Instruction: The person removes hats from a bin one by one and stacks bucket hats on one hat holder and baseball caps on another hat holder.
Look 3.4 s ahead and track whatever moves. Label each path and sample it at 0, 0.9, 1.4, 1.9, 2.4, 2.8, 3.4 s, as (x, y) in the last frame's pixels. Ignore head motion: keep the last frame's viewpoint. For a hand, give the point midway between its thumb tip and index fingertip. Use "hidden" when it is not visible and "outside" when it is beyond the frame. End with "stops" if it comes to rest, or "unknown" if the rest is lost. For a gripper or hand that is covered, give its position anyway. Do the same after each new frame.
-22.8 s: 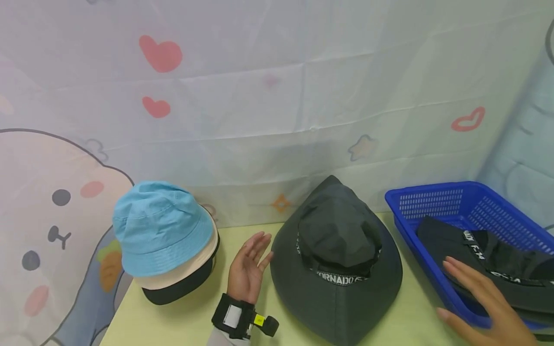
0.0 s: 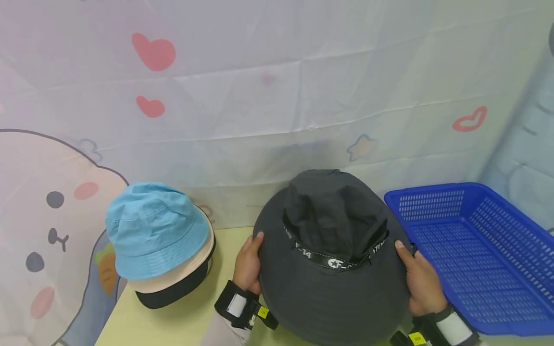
left hand: (274, 225) (281, 233) (284, 236) (287, 239) stops

